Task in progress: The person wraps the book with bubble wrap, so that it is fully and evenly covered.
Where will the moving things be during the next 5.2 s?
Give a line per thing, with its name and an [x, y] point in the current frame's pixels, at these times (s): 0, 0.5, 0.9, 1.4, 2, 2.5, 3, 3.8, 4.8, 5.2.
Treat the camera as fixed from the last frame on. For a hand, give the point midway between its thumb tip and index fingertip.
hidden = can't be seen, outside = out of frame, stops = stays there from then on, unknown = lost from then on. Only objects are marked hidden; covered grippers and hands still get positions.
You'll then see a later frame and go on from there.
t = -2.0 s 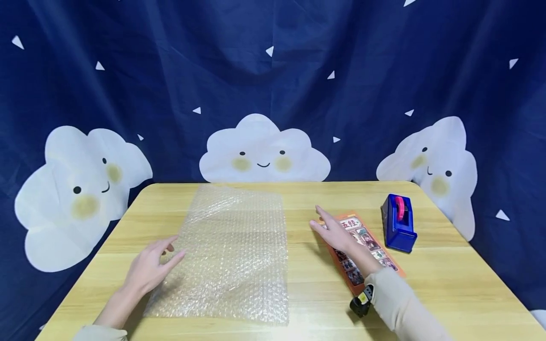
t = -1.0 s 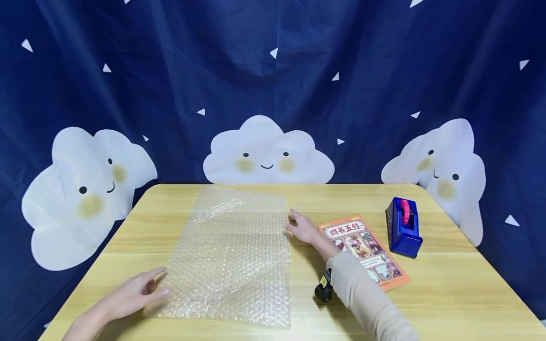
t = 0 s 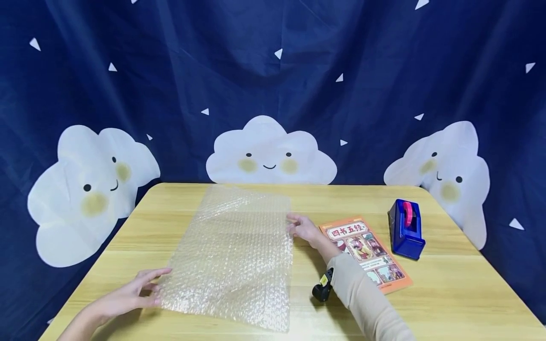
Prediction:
clear bubble wrap sheet: [237, 252] [235, 254] [236, 254] [238, 254] [240, 255] [241, 256] [241, 257] [246, 258] stops
left hand: [162, 285] [162, 285] [164, 286] [166, 282] [166, 273] [166, 271] [167, 269] [172, 269] [179, 266] [195, 255]
right hand: [286, 225] [285, 229] [286, 231] [289, 234] [291, 235] [292, 240] [292, 243] [299, 247] [304, 249] [306, 248]

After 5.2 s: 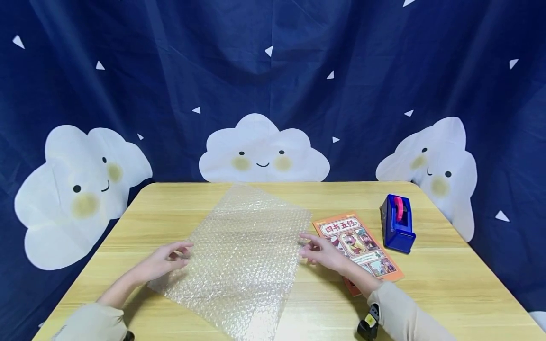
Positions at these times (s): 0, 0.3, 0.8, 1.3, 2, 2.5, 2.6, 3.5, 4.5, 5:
orange illustrated book: [357, 251] [357, 251] [357, 251] [357, 251] [357, 251] [355, 254] [353, 256] [351, 259] [338, 249] [311, 244]
left hand: [189, 254] [215, 250] [253, 249] [297, 250] [328, 261] [328, 263] [328, 263] [330, 259] [315, 256] [287, 248]
right hand: [299, 245] [308, 244] [327, 245] [350, 243] [375, 248] [376, 255] [377, 257] [380, 264] [360, 246] [333, 238]

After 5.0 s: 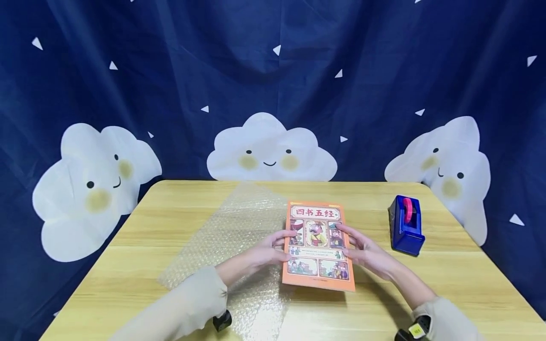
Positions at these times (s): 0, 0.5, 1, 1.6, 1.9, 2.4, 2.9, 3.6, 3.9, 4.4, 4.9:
orange illustrated book: [317, 243] [292, 237] [273, 236] [257, 237] [252, 237] [250, 239] [252, 242] stops
left hand: [293, 247] [267, 242] [248, 242] [231, 245] [226, 246] [224, 249] [228, 252] stops
right hand: [339, 238] [313, 232] [292, 230] [275, 231] [269, 231] [267, 233] [268, 235] stops

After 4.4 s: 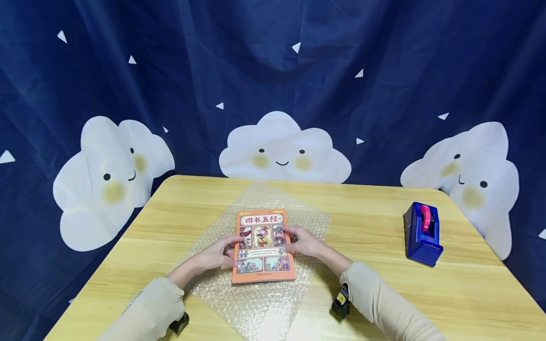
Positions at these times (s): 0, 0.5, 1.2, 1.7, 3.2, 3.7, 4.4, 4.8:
right hand: [279, 238] [279, 239] [281, 240] [281, 257] [283, 287] [283, 259] [280, 255] [278, 264]

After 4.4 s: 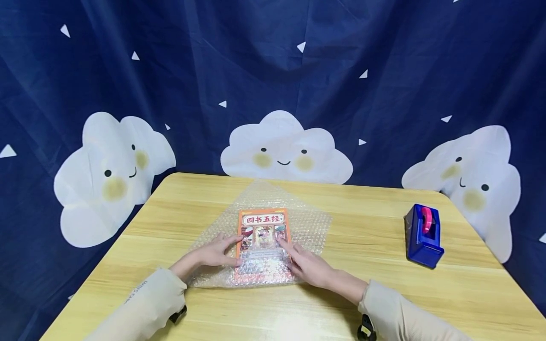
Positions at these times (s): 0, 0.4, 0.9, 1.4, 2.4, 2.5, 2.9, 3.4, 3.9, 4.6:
left hand: [240, 251] [241, 250] [246, 249] [247, 255] stops
right hand: [282, 254] [279, 263] [279, 266] [278, 264] [283, 227] [284, 222] [287, 211] [291, 201] [293, 197] [289, 205]

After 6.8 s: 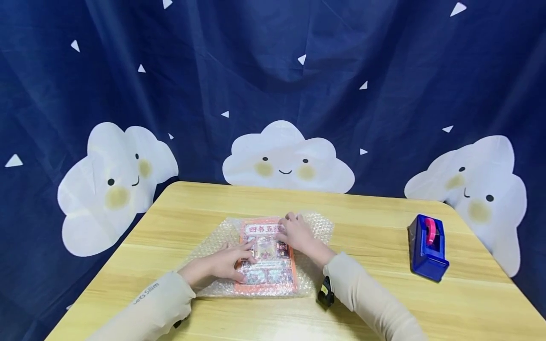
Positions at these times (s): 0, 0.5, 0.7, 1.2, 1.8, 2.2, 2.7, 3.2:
right hand: [275, 232] [267, 246] [267, 246] [278, 237] [301, 236] [327, 224] [305, 238] [286, 243]

